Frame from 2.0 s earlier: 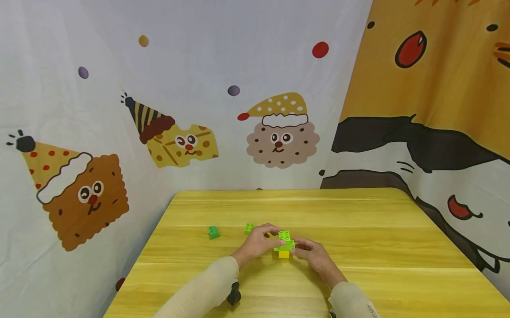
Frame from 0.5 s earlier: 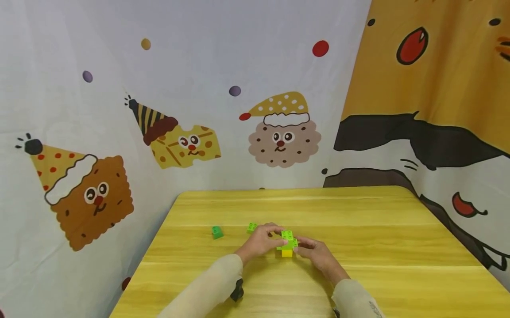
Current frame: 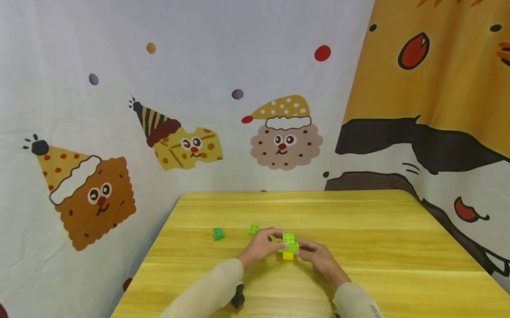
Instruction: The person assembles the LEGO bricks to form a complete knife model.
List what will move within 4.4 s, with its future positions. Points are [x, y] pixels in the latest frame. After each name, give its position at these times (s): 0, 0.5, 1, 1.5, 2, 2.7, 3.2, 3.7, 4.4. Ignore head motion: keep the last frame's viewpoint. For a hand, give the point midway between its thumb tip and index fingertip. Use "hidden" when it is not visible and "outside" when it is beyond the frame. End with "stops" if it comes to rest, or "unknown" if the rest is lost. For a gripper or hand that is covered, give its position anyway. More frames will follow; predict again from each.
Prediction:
left hand: [290, 240] [290, 242] [290, 240] [278, 232] [263, 223] [254, 224] [254, 226] [256, 230] [255, 233]

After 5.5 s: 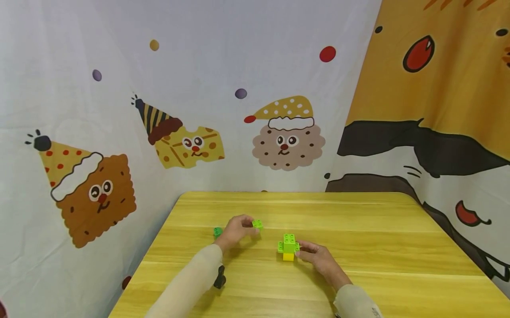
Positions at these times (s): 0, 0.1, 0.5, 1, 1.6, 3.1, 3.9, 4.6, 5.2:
lime green square LEGO brick: [257, 224] [258, 223] [263, 220] [270, 221] [279, 224] [289, 234] stops
left hand: [259, 228] [260, 227] [264, 222] [272, 221] [280, 225] [291, 235] stops

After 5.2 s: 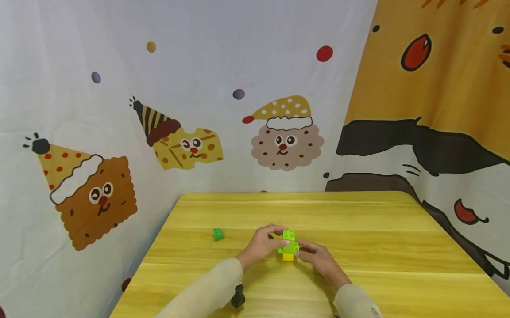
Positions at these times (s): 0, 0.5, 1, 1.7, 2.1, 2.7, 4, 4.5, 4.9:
left hand: [291, 236] [290, 240] [283, 238] [261, 227] [242, 218] [216, 218] [217, 233] [218, 230] [223, 224]

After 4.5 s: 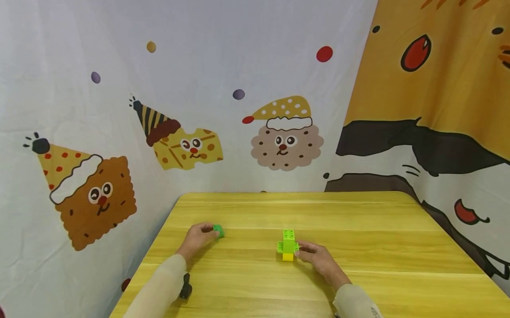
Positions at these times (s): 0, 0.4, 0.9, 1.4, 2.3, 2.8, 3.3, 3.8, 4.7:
dark green curved LEGO brick: [218, 231] [222, 225] [237, 221] [253, 217] [274, 218] [286, 224] [287, 228] stops
left hand: [218, 231] [223, 224] [238, 220] [254, 216] [276, 217] [287, 224] [289, 229] stops

